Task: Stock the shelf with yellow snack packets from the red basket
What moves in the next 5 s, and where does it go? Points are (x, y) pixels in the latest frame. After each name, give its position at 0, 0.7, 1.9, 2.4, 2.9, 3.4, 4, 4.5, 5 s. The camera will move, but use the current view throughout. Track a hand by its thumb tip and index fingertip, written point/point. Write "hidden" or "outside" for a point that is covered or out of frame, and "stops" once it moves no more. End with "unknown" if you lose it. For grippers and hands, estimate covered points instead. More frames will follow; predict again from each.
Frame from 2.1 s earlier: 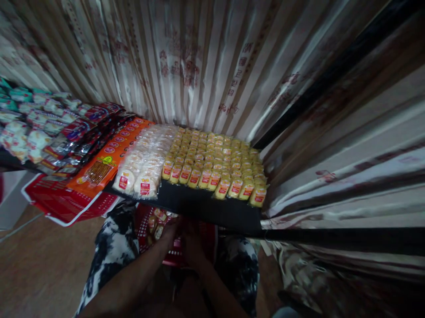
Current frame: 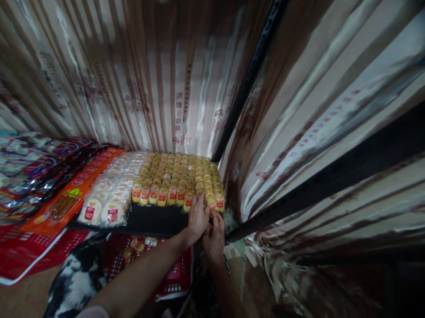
yellow snack packet: hidden hidden hidden (152, 258) (171, 251) (177, 239) (183, 227) (199, 214) (200, 206)
left hand: (207, 207)/(207, 193) (197, 227)/(206, 223) (131, 268)/(136, 266) (140, 267)/(150, 249) (161, 266)/(167, 249) (167, 239)/(170, 244) (178, 229)/(175, 217) (197, 214)/(200, 198) (194, 214)/(199, 204)
right hand: (210, 224)/(211, 210) (209, 226)/(210, 213) (155, 265)/(149, 266) (163, 253)/(162, 245) (182, 240)/(180, 237) (188, 236)/(184, 230) (192, 235)/(192, 231) (198, 223)/(204, 210) (198, 219)/(200, 211)

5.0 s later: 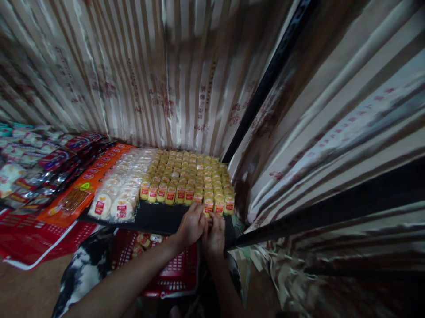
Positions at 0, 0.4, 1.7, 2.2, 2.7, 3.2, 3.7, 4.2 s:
yellow snack packet: hidden hidden hidden (148, 247) (155, 251) (175, 222) (187, 202) (189, 202)
left hand: (203, 216)/(208, 205) (206, 222)/(212, 213) unknown

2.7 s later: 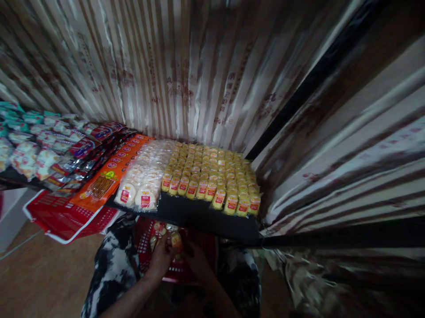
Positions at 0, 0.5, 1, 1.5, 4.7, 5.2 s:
yellow snack packet: (176, 242) (198, 218) (210, 199) stops
left hand: (175, 248)/(174, 236) (196, 223)/(194, 212) (205, 201)/(208, 188) (206, 200)/(207, 196) (170, 239)/(168, 234) (169, 237)/(165, 232)
right hand: (181, 252)/(178, 242) (203, 229)/(201, 221) (217, 213)/(215, 205) (217, 213)/(215, 205) (170, 232)/(168, 234) (177, 240)/(174, 234)

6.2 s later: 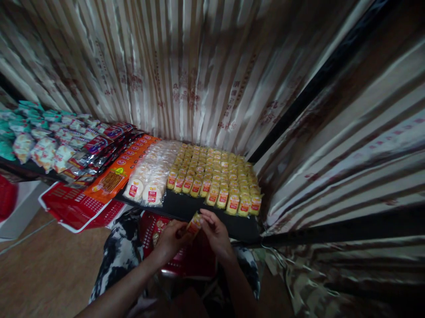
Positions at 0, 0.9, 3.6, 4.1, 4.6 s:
yellow snack packet: (193, 228) (204, 195) stops
left hand: (188, 234)/(191, 226) (202, 198)/(197, 196) unknown
right hand: (201, 219)/(199, 212) (213, 209)/(211, 200) unknown

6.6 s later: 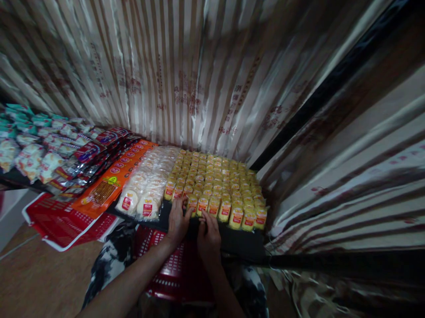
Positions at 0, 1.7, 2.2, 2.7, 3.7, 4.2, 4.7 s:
yellow snack packet: hidden hidden hidden (169, 246) (179, 245) (187, 231) (182, 202)

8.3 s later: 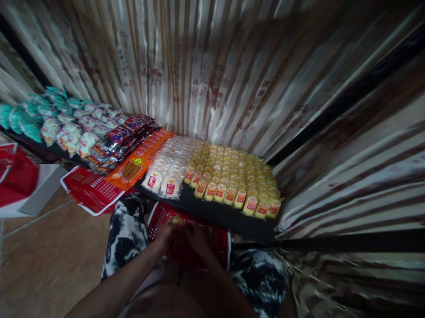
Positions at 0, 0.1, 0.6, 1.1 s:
yellow snack packet: (177, 222) (177, 221) (182, 215) (192, 181)
right hand: (186, 227)/(183, 223) (185, 227)/(182, 223) (187, 223)/(185, 217) (201, 199)/(199, 191)

